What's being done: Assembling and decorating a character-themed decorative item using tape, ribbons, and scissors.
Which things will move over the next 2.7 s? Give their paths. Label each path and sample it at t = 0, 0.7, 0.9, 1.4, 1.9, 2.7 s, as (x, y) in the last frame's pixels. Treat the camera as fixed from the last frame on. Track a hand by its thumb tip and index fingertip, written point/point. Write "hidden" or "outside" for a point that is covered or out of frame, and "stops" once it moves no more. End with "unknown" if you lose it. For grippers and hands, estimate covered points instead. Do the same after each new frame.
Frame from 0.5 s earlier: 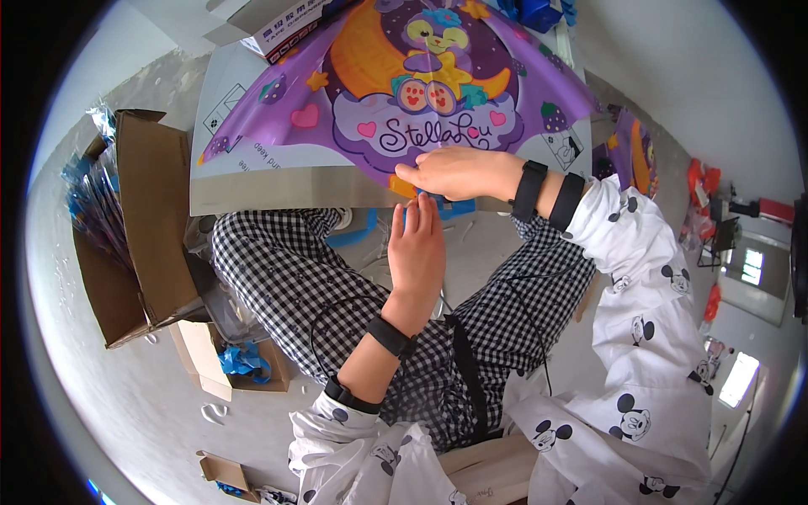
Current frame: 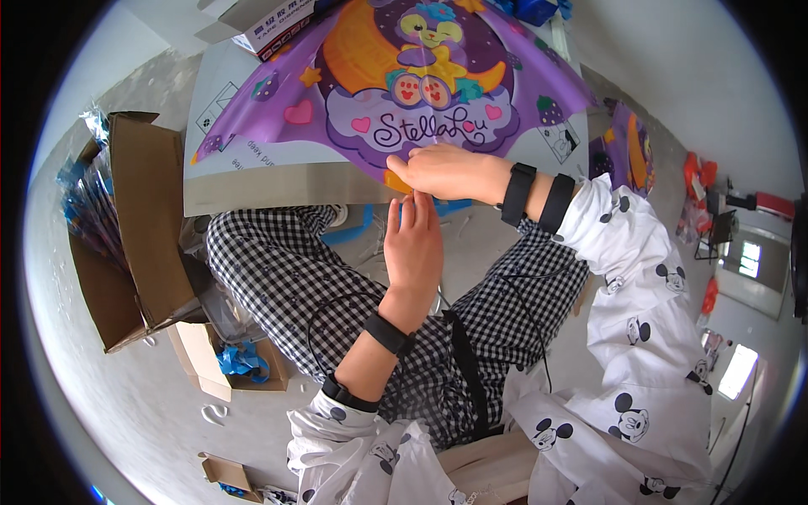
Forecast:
blue ribbon tail: (451, 206) (451, 206) (429, 215) (450, 201) (455, 203) (446, 215)
left hand: (426, 226)/(424, 193) (418, 225)/(422, 195) (410, 231)/(418, 198) (409, 227)/(422, 185) (405, 231)/(416, 184) (372, 201)/(362, 152)
right hand: (419, 181)/(409, 166) (419, 156)/(442, 132) (412, 184)/(439, 168) (476, 222)/(494, 215) (474, 226)/(485, 209) (397, 235)/(404, 196)

